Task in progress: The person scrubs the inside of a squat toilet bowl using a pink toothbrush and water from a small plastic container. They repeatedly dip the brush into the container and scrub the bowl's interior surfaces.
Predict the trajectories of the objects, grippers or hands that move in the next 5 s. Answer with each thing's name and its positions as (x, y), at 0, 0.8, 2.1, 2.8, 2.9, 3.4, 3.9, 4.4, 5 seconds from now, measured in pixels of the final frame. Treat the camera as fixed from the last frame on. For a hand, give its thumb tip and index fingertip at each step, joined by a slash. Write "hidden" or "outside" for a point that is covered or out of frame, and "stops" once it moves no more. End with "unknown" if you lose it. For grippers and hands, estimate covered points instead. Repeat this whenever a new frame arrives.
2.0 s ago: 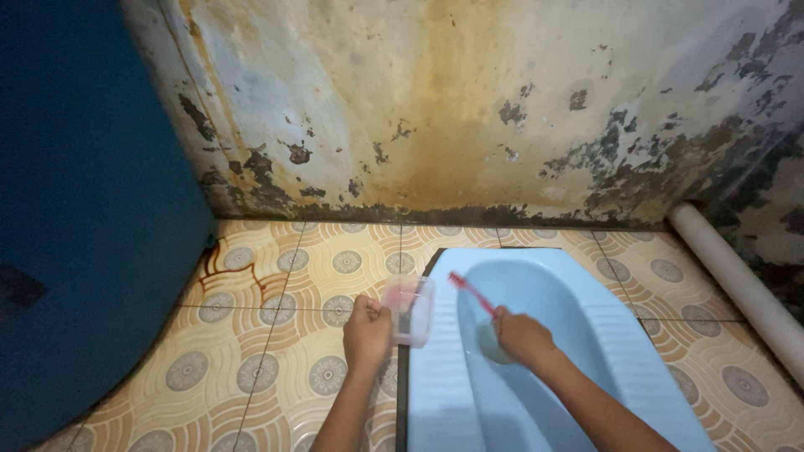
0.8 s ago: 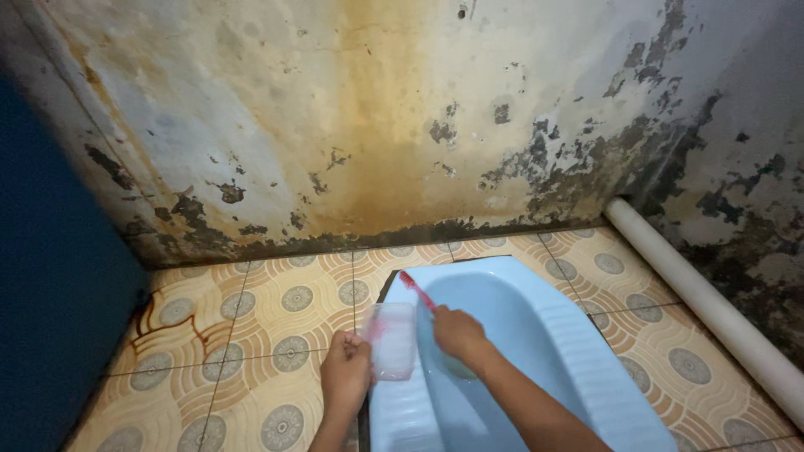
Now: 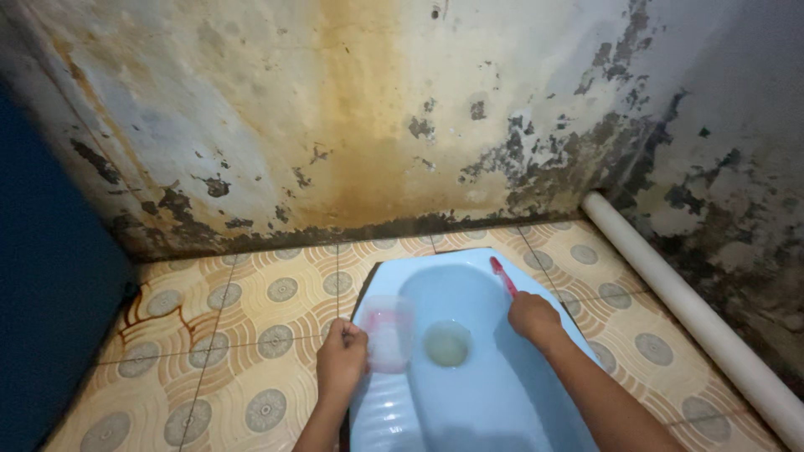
pink toothbrush: (506, 280) (586, 381) (661, 444) (600, 448) outside outside (535, 444) (484, 403) (483, 407)
small clear plastic container: (387, 334) (499, 379) (533, 419) (521, 409) (518, 409) (440, 379) (404, 361) (398, 354) (381, 352)
left hand: (362, 330)/(359, 335) (471, 369)/(465, 370) (515, 426)/(500, 420) (498, 396)/(486, 390) (496, 400)/(483, 390) (420, 370)/(408, 364) (383, 356)/(372, 351) (378, 353)/(366, 350) (365, 359)/(351, 339)
right hand: (527, 303)/(528, 305) (626, 403)/(634, 406) outside outside outside outside outside (500, 431)/(490, 409) outside

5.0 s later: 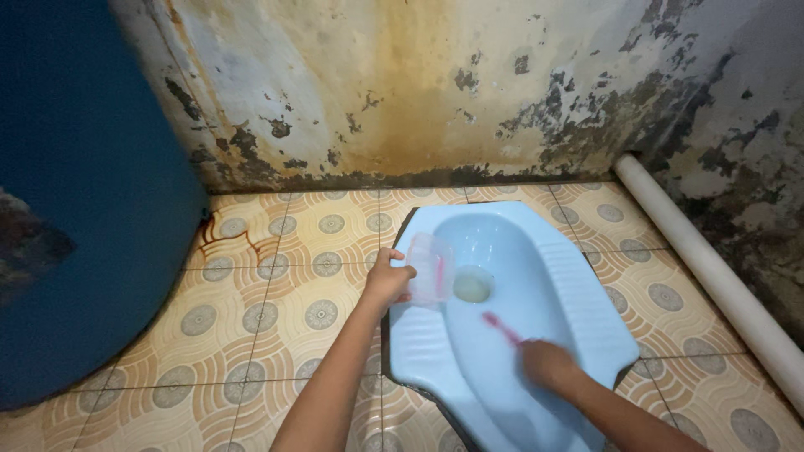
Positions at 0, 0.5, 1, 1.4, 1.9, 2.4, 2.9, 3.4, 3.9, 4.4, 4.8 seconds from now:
pink toothbrush: (507, 333) (447, 310) (434, 348) (437, 369) (441, 339) (422, 280) (432, 266) (442, 250) (459, 218) (507, 215) (510, 213)
small clear plastic container: (427, 270) (422, 278) (374, 268) (366, 262) (359, 251) (362, 256) (371, 252) (376, 246) (385, 241) (399, 238) (405, 238)
left hand: (413, 273)/(402, 258) (411, 285)/(397, 259) (362, 276)/(349, 262) (352, 270)/(341, 259) (343, 257)/(339, 251) (345, 259)/(341, 253) (354, 253)/(351, 249) (360, 248)/(358, 245) (368, 244)/(367, 240) (379, 238)/(381, 235) (385, 241)/(386, 237)
right hand: (539, 384)/(540, 372) (469, 326)/(477, 324) (466, 356)/(477, 357) (468, 387)/(477, 380) (469, 352)/(478, 345) (444, 294)/(451, 292) (448, 279)/(456, 280) (465, 266)/(471, 267) (471, 232)/(474, 236) (496, 238)/(500, 239) (513, 232)/(516, 236)

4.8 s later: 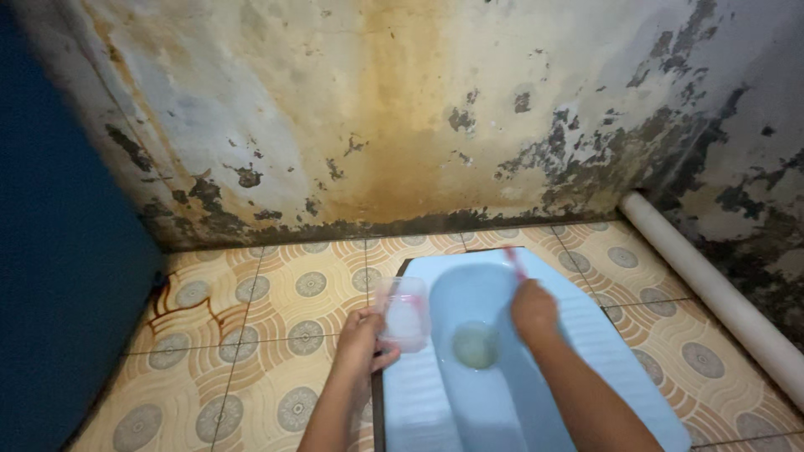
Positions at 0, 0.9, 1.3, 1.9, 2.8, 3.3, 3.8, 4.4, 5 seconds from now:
pink toothbrush: (518, 269) (509, 272) (479, 275) (550, 279) (689, 393) outside outside outside outside
small clear plastic container: (403, 314) (419, 316) (423, 318) (450, 324) (575, 414) (594, 421) (616, 428) (580, 398) (499, 357)
left hand: (380, 319)/(381, 312) (395, 319)/(394, 315) (402, 323)/(402, 318) (426, 327)/(424, 321) (558, 411)/(545, 397) (571, 414)/(555, 397) (591, 424)/(574, 404) (561, 393)/(547, 378) (483, 355)/(472, 342)
right hand: (523, 291)/(526, 295) (512, 294)/(514, 296) (495, 298)/(497, 300) (548, 307)/(549, 312) outside/(727, 437) outside outside outside outside

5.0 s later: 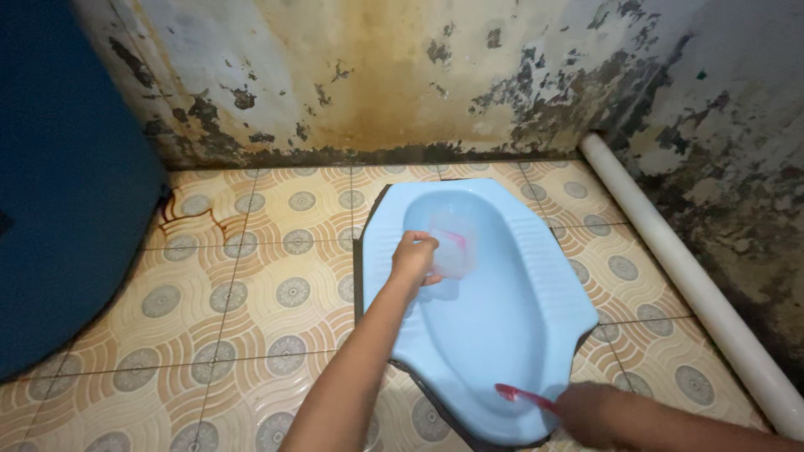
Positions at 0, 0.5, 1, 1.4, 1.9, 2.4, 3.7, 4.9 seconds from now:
pink toothbrush: (533, 398) (522, 357) (494, 301) (475, 293) (428, 288) (456, 280) (428, 302) (459, 301)
small clear plastic container: (450, 246) (452, 245) (436, 246) (425, 240) (422, 228) (421, 216) (420, 223) (419, 236)
left hand: (436, 243)/(430, 236) (436, 241)/(430, 234) (418, 240)/(412, 233) (407, 238)/(401, 232) (404, 226)/(399, 222) (404, 217)/(399, 214) (404, 227)/(398, 222) (403, 235)/(399, 229)
right hand: (574, 415)/(565, 408) (545, 375)/(551, 377) (495, 330)/(501, 331) (473, 322)/(476, 321) (458, 319)/(462, 321) (460, 297)/(466, 306) (452, 327)/(465, 342) (475, 326)/(482, 326)

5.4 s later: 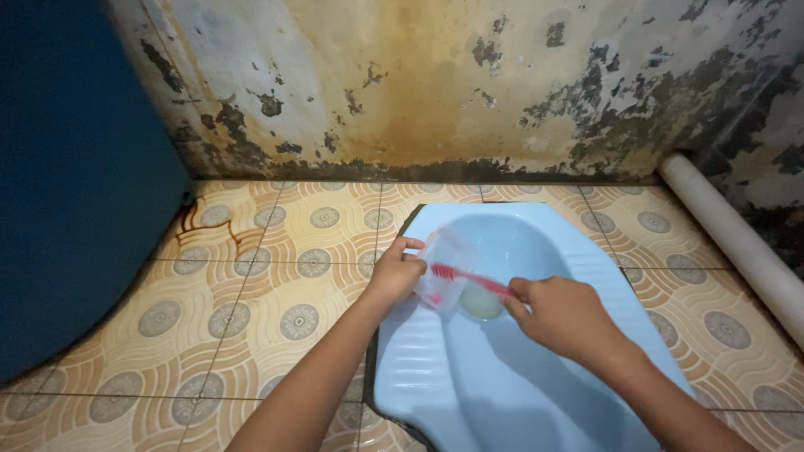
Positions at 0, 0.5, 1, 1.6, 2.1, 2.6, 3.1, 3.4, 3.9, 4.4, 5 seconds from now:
pink toothbrush: (480, 280) (476, 277) (428, 300) (434, 285) (451, 262) (460, 240) (452, 237) (469, 220) (484, 214) (498, 210) (490, 240)
small clear plastic container: (441, 271) (408, 257) (388, 255) (372, 244) (382, 244) (384, 251) (393, 261) (389, 258) (396, 262) (412, 257) (444, 256)
left hand: (423, 267)/(421, 248) (383, 257)/(380, 245) (364, 254)/(363, 247) (349, 249)/(347, 243) (359, 248)/(358, 242) (363, 258)/(363, 256) (372, 270)/(372, 267) (369, 269)/(369, 267) (380, 275)/(378, 272) (392, 270)/(392, 266) (426, 270)/(426, 263)
right hand: (509, 299)/(513, 292) (496, 309)/(497, 301) (451, 315)/(448, 312) (454, 303)/(454, 303) (469, 281)/(468, 277) (475, 259)/(474, 252) (464, 260)/(463, 255) (469, 246)/(469, 240) (491, 231)/(487, 223) (506, 225)/(506, 234) (512, 252)/(513, 255)

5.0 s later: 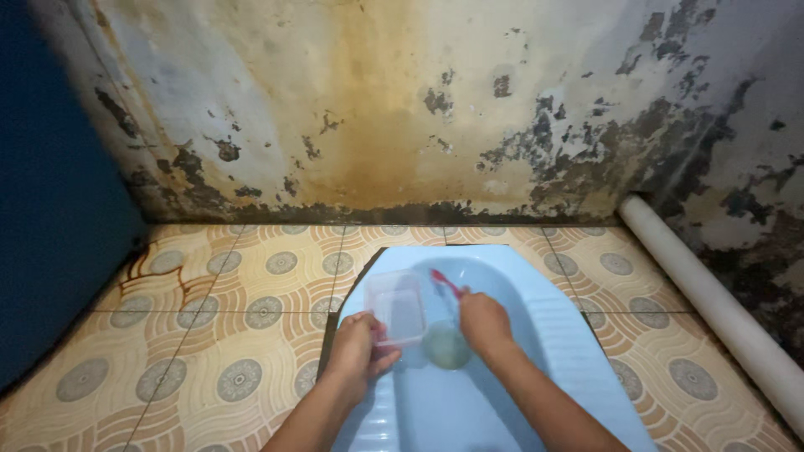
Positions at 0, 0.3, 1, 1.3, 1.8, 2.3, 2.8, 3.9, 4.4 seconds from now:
pink toothbrush: (452, 288) (516, 251) (521, 292) (585, 306) (611, 336) (635, 404) outside outside outside
small clear plastic container: (396, 309) (388, 310) (434, 323) (459, 331) (491, 340) (513, 347) (540, 351) (605, 427) outside
left hand: (376, 325)/(378, 317) (366, 323)/(371, 320) (411, 330)/(413, 327) (441, 342)/(439, 334) (473, 350)/(473, 342) (491, 355)/(491, 348) (517, 362)/(519, 353) (570, 424)/(569, 412) (588, 451)/(584, 437)
right hand: (474, 300)/(477, 303) (528, 276)/(528, 259) (535, 307)/(532, 292) (598, 331)/(590, 308) (626, 378)/(612, 347) (671, 431)/(651, 415) outside outside outside

